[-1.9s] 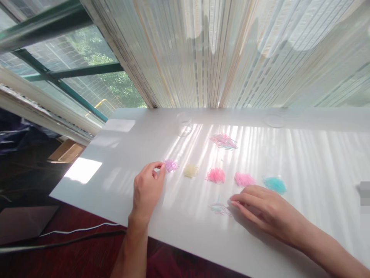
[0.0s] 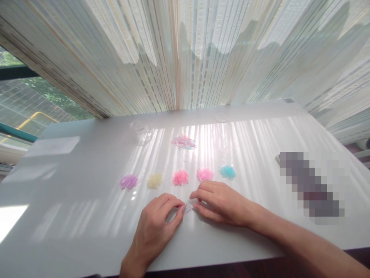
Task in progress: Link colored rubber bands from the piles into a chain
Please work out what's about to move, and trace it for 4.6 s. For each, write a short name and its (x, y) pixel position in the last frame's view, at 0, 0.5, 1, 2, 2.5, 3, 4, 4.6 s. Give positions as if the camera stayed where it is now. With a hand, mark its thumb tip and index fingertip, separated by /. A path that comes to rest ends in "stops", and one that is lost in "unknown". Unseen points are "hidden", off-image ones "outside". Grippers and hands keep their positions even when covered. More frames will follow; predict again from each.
left hand: (181, 206)/(183, 211) (183, 208)/(187, 209) (179, 208)/(185, 208) (178, 207)/(182, 207) (178, 205)/(181, 205) (178, 206)/(181, 205) (180, 214)/(183, 215) (183, 214)/(186, 214)
right hand: (196, 205)/(191, 202) (194, 207)/(192, 206) (194, 208)/(191, 203) (225, 167)/(226, 172) (234, 168)/(237, 173) (233, 166)/(233, 170) (192, 215)/(190, 209) (194, 213)/(193, 212)

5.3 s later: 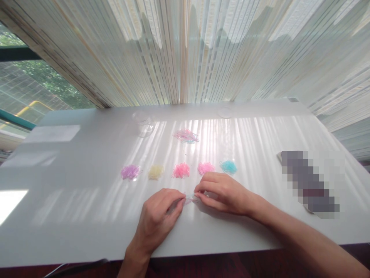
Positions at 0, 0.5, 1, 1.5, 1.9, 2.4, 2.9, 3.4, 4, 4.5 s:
right hand: (198, 195)/(196, 197) (196, 199)/(194, 199) (196, 199)/(194, 199) (197, 199)/(197, 201) (198, 199)/(197, 201) (216, 180)/(214, 183) (237, 163)/(238, 167) (232, 161)/(235, 165) (234, 161)/(234, 161) (228, 165)/(231, 168)

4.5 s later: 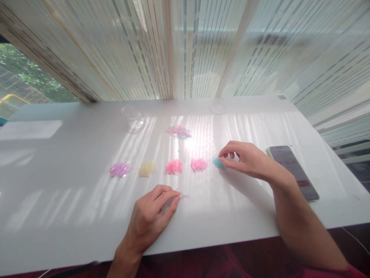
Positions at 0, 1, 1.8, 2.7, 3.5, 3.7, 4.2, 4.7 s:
right hand: (220, 160)/(223, 163) (222, 159)/(226, 163) (201, 181)/(200, 184) (183, 199)/(181, 195) (185, 196)/(183, 196) (185, 197)/(184, 197) (184, 197)/(181, 191) (185, 196)/(183, 197)

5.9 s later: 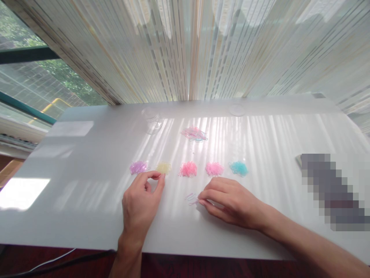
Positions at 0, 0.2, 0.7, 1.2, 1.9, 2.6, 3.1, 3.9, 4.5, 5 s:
left hand: (160, 178)/(158, 179) (162, 186)/(164, 187) (191, 200)/(195, 197) (192, 200)/(195, 203) (181, 194)/(184, 197) (153, 170)/(155, 170) (183, 202)/(188, 202) (187, 204)/(191, 208) (188, 206)/(191, 205) (190, 206)/(192, 207)

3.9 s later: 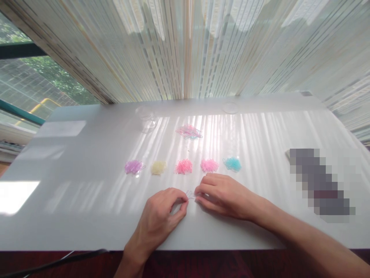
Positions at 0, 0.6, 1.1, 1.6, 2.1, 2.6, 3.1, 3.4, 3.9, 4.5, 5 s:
small bunch of mixed-color rubber bands: (191, 196) (191, 197) (191, 196) (191, 195) (191, 195) (191, 195) (190, 194) (191, 191) (192, 192) (192, 192) (196, 190)
left hand: (182, 201)/(186, 204) (183, 202)/(186, 201) (185, 202)/(187, 203) (186, 200)/(188, 198) (186, 198)/(188, 198) (184, 196)/(187, 198) (183, 195)/(186, 195) (180, 193)/(184, 192) (181, 192)/(185, 191) (181, 193)/(186, 191) (191, 192)/(192, 189)
right hand: (198, 198)/(198, 197) (198, 200)/(198, 202) (198, 201)/(196, 201) (198, 198)/(197, 199) (197, 197)/(196, 197) (198, 195)/(197, 196) (200, 193)/(197, 194) (207, 179)/(205, 181) (219, 166)/(219, 169) (217, 167)/(217, 170) (207, 184)/(205, 189)

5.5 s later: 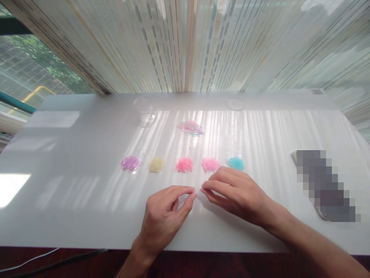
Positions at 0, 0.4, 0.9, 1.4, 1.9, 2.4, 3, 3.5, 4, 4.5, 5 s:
small bunch of mixed-color rubber bands: (198, 192) (195, 193) (193, 192) (194, 192) (196, 188) (192, 194) (188, 194) (190, 193) stops
left hand: (191, 196)/(193, 194) (188, 191)/(189, 188) (185, 191)/(187, 189) (186, 190)/(188, 190) (189, 189)/(191, 182) (183, 195)/(188, 195) (123, 169)/(122, 166) (146, 181)/(149, 179) (180, 196)/(181, 198) (178, 195)/(179, 199) (180, 194)/(183, 197)
right hand: (208, 187)/(207, 193) (216, 170)/(215, 175) (222, 165)/(222, 170) (219, 169)/(218, 174) (205, 190)/(202, 192) (202, 195)/(197, 196) (203, 193)/(201, 196) (206, 193)/(204, 194) (201, 195)/(203, 200) (199, 196)/(199, 197) (199, 195)/(197, 194)

